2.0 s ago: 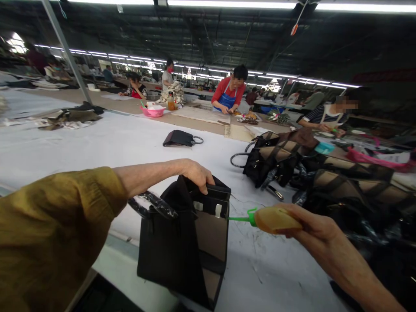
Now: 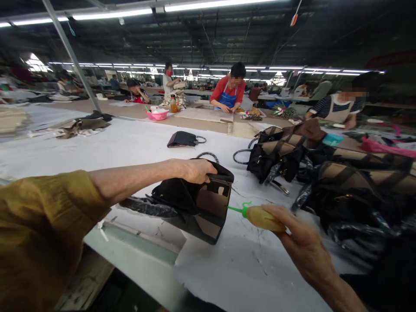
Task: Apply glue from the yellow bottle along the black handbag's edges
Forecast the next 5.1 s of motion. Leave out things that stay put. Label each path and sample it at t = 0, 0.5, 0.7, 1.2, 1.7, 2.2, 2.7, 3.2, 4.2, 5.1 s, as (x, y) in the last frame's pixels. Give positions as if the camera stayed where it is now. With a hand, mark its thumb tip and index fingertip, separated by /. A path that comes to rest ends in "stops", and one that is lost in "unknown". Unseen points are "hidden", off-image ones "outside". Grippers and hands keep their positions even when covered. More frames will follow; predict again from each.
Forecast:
yellow glue bottle with green nozzle: (263, 218) (255, 224) (255, 227) (254, 236) (255, 246) (253, 250) (254, 258) (253, 267) (251, 282) (257, 306)
black handbag with tan lining: (196, 201) (194, 206) (194, 210) (192, 221) (190, 232) (186, 237) (184, 241) (183, 245) stops
left hand: (207, 182)/(209, 184) (207, 194)/(213, 192) (208, 201)/(209, 199) (207, 211)/(210, 209) (199, 220)/(208, 217) (198, 226)/(209, 221) (195, 232)/(209, 225) (189, 236)/(210, 228) (191, 236)/(209, 230) (193, 235)/(206, 229)
right hand: (271, 224)/(260, 208) (260, 228)/(253, 217) (263, 232)/(253, 221) (259, 241)/(253, 231) (257, 250)/(252, 240) (256, 255)/(252, 244) (256, 261)/(251, 254) (254, 270)/(249, 263) (252, 285)/(250, 281) (256, 306)/(245, 294)

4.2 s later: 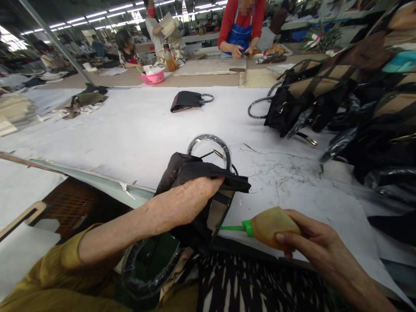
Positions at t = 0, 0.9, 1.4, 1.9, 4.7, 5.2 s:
yellow glue bottle with green nozzle: (273, 228) (279, 246) (279, 258) (281, 256) outside (312, 95)
black handbag with tan lining: (197, 201) (200, 201) (199, 201) (200, 200) (250, 178) (238, 177)
left hand: (206, 192)/(225, 185) (208, 191)/(222, 185) (209, 191)/(221, 183) (209, 188)/(221, 181) (254, 223)/(252, 226) unknown
right hand: (275, 231)/(272, 227) (279, 247)/(266, 236) (277, 254)/(267, 250) (280, 265)/(271, 246) outside (328, 78)/(299, 84)

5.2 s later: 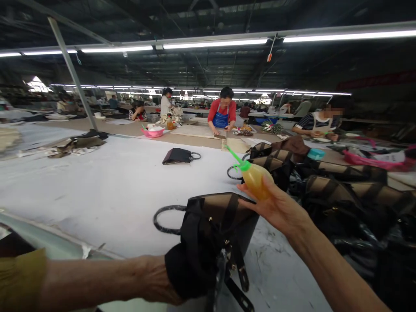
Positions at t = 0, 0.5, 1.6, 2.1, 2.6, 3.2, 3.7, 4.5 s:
yellow glue bottle with green nozzle: (257, 181) (242, 196) (240, 184) stops
black handbag with tan lining: (214, 243) (190, 248) (199, 227) (198, 227) (196, 226) (202, 227) (202, 228) (205, 226)
right hand: (261, 174)/(249, 172) (250, 187)/(241, 182) (243, 177)/(239, 174) (242, 176)/(237, 173) (241, 178)/(236, 174) (241, 178)/(238, 174) (239, 180)/(237, 175) (237, 179)/(236, 175)

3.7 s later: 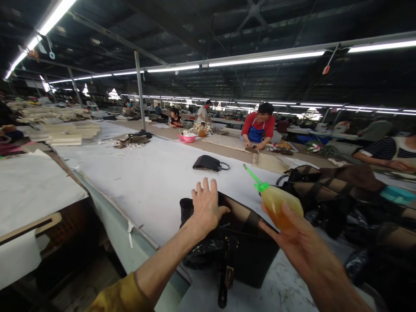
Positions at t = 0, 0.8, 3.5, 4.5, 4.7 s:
yellow glue bottle with green nozzle: (280, 207) (278, 206) (330, 259) (307, 258) (304, 258)
black handbag with tan lining: (232, 240) (234, 240) (194, 262) (196, 270) (196, 272)
left hand: (226, 209)/(213, 181) (217, 211)/(213, 204) (228, 221)/(231, 223) (231, 229)/(233, 230) (231, 229)/(233, 230)
right hand: (282, 201)/(278, 196) (279, 200)/(276, 195) (333, 267)/(323, 241) (305, 262)/(302, 243) (303, 262)/(297, 244)

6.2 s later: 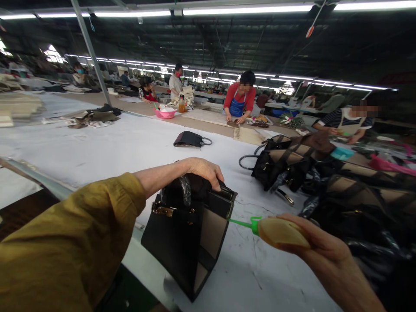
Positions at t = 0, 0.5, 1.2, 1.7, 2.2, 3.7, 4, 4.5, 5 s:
yellow glue bottle with green nozzle: (281, 233) (283, 220) (281, 241) (277, 261) (273, 262) (261, 238) (258, 243) (259, 227) (257, 246)
black handbag with tan lining: (188, 234) (190, 236) (192, 231) (194, 230) (200, 219) (204, 223) (203, 223) (202, 216) (197, 231)
left hand: (219, 192)/(220, 193) (221, 194)/(221, 195) (222, 191)/(222, 193) (221, 191)/(222, 192) (225, 185)/(224, 185) (224, 215)/(224, 211) (224, 215)/(221, 210) (224, 210)/(221, 206) (221, 221)/(222, 216)
right hand: (279, 238)/(276, 221) (281, 226)/(279, 209) (280, 245)/(273, 228) (274, 267)/(268, 249) (272, 269)/(267, 249) (261, 243)/(257, 230) (258, 249)/(254, 234) (260, 232)/(259, 219) (257, 251)/(253, 237)

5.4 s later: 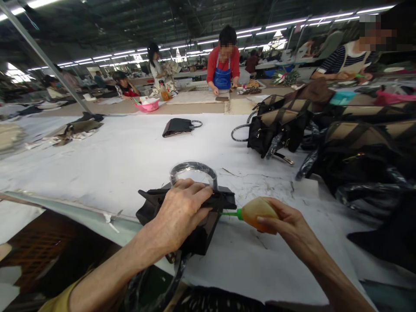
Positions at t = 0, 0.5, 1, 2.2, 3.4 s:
yellow glue bottle with green nozzle: (258, 214) (252, 212) (257, 217) (261, 237) (264, 251)
right hand: (259, 216)/(254, 203) (250, 216)/(247, 205) (257, 221)/(253, 209) (262, 243)/(254, 230) (262, 254)/(255, 240)

